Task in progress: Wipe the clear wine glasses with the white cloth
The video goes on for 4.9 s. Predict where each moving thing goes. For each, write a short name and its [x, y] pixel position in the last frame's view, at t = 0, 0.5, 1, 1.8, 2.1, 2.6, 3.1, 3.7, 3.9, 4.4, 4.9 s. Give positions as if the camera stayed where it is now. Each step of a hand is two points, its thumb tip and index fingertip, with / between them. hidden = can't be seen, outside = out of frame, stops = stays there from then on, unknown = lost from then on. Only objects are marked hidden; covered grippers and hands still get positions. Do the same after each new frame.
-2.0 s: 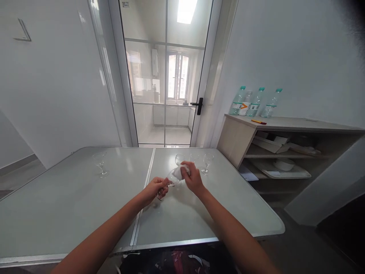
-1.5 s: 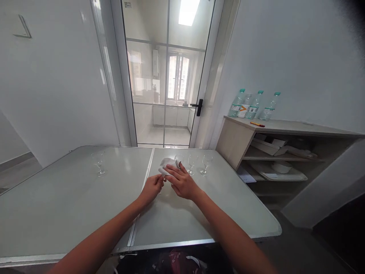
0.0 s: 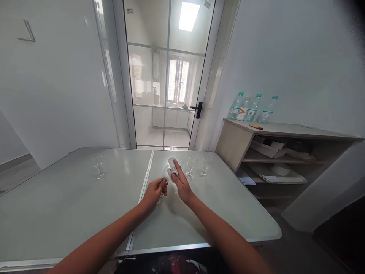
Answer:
white cloth: [171, 169] [166, 178] [169, 183] [167, 191] [167, 180] [167, 182] [170, 189] [174, 194] [178, 179] [179, 178] [172, 192]
clear wine glass: [167, 175] [164, 181] [166, 183] [162, 178] [162, 175] [163, 176] [162, 179] [166, 183] [170, 186] [171, 185] [161, 179]
left hand: [168, 181]/[167, 189] [164, 180]/[162, 187] [166, 181]/[161, 174] [157, 172]/[162, 167] [161, 175]/[158, 167] [158, 177]/[158, 165] [157, 183]/[156, 168] [162, 189]/[164, 174] [167, 193]/[168, 178] [167, 192]/[169, 177] [162, 177]/[157, 167]
right hand: [173, 173]/[174, 160] [166, 178]/[163, 178] [167, 183]/[167, 184] [168, 181]/[166, 188] [166, 184]/[169, 185] [166, 185]/[169, 185] [172, 174]/[169, 181] [170, 182]/[170, 183] [170, 181]/[173, 183] [173, 183]/[175, 180] [178, 196]/[164, 191]

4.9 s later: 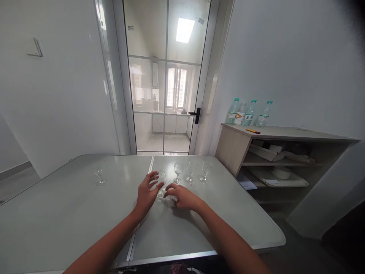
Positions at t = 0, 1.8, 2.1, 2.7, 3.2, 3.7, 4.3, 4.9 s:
white cloth: [173, 198] [167, 200] [160, 197] [162, 198] [170, 176] [163, 193] [163, 191] [164, 189]
clear wine glass: [161, 185] [205, 181] stops
clear wine glass: [99, 174] [99, 174] [102, 168] [107, 172] [162, 183] [159, 195] [160, 195] [160, 190]
left hand: [163, 183]/[158, 173] [113, 168]/[95, 160] [113, 170]/[88, 162] [116, 168]/[98, 160] [155, 188]/[155, 176] [157, 200]/[160, 187] [159, 198]/[164, 193] [157, 196]/[156, 186]
right hand: [179, 202]/[164, 198] [170, 207]/[169, 202] [160, 203]/[160, 196] [167, 191]/[165, 191] [174, 182]/[176, 183] [164, 202]/[159, 185] [171, 207]/[152, 199] [169, 188]/[164, 174]

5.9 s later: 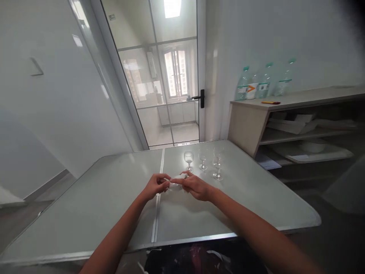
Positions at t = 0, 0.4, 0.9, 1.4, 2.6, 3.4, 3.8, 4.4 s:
white cloth: [178, 181] [178, 177] [174, 184] [176, 178] [178, 167] [177, 178] [169, 177] [174, 177]
clear wine glass: [173, 183] [173, 179] [170, 186] [172, 179] [168, 171] [176, 184] [168, 174] [170, 177]
left hand: [169, 182]/[170, 183] [170, 186]/[168, 180] [167, 182]/[163, 190] [169, 183]/[167, 181] [161, 171]/[163, 176] [170, 180]/[169, 188] [164, 174]/[166, 176] [174, 184]/[170, 169]
right hand: [180, 188]/[169, 183] [182, 169]/[177, 164] [181, 193]/[167, 190] [179, 174]/[176, 165] [177, 180]/[173, 174] [179, 172]/[175, 176] [170, 182]/[167, 174] [174, 182]/[174, 178]

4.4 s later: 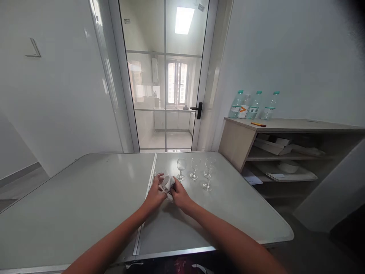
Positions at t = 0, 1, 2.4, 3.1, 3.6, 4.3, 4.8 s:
white cloth: [168, 184] [170, 185] [176, 182] [178, 181] [178, 182] [175, 183] [180, 188]
clear wine glass: [164, 183] [159, 179] [173, 199] [175, 204] [175, 203] [173, 202] [163, 184]
left hand: [166, 191]/[164, 176] [161, 183]/[158, 170] [169, 206]/[175, 192] [170, 207]/[178, 200] [170, 208]/[178, 198] [168, 207]/[177, 196] [163, 189]/[160, 174]
right hand: [167, 189]/[167, 185] [168, 190]/[167, 188] [171, 189]/[173, 184] [172, 186]/[176, 180] [173, 188]/[175, 183] [173, 190]/[173, 182] [176, 188]/[175, 189]

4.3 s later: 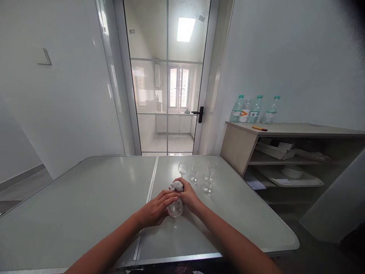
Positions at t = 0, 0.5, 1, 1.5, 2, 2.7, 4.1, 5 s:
white cloth: [177, 186] [182, 192] [173, 209] [171, 210] hidden hidden [171, 221] [169, 218]
clear wine glass: [175, 205] [164, 188] [162, 187] [165, 189] [188, 185] [193, 181] stops
left hand: [170, 212]/[178, 200] [165, 193]/[161, 177] [164, 187]/[160, 175] [167, 189]/[162, 175] [162, 184]/[162, 178] [162, 184]/[162, 180] [162, 199]/[165, 202] [191, 169]/[193, 161]
right hand: [175, 194]/[174, 185] [177, 192]/[176, 193] [174, 214]/[160, 201] [173, 215]/[165, 204] [186, 202]/[185, 200] [190, 201]/[188, 197] [171, 227]/[172, 226] [168, 226]/[166, 222]

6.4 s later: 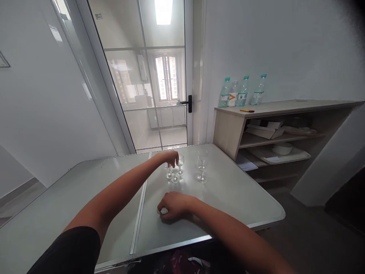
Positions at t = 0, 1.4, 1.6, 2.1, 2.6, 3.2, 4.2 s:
clear wine glass: [201, 170] [201, 170] [201, 170] [201, 170] [201, 170] [201, 170] [141, 189]
clear wine glass: [174, 172] [115, 181] [115, 182] [116, 181] [116, 181] [116, 181] hidden
clear wine glass: [169, 169] [108, 178] [108, 178] [110, 179] [110, 179] [110, 179] hidden
clear wine glass: [180, 165] [123, 170] [123, 171] [123, 171] [123, 171] [123, 171] hidden
clear wine glass: [202, 159] [202, 159] [202, 159] [202, 159] [202, 159] [202, 159] [139, 179]
left hand: [172, 169]/[177, 166] [113, 176]/[119, 174] [110, 175]/[117, 173] [108, 170]/[116, 168] [171, 151]/[171, 151] [201, 162]/[203, 158] [138, 176]/[139, 179]

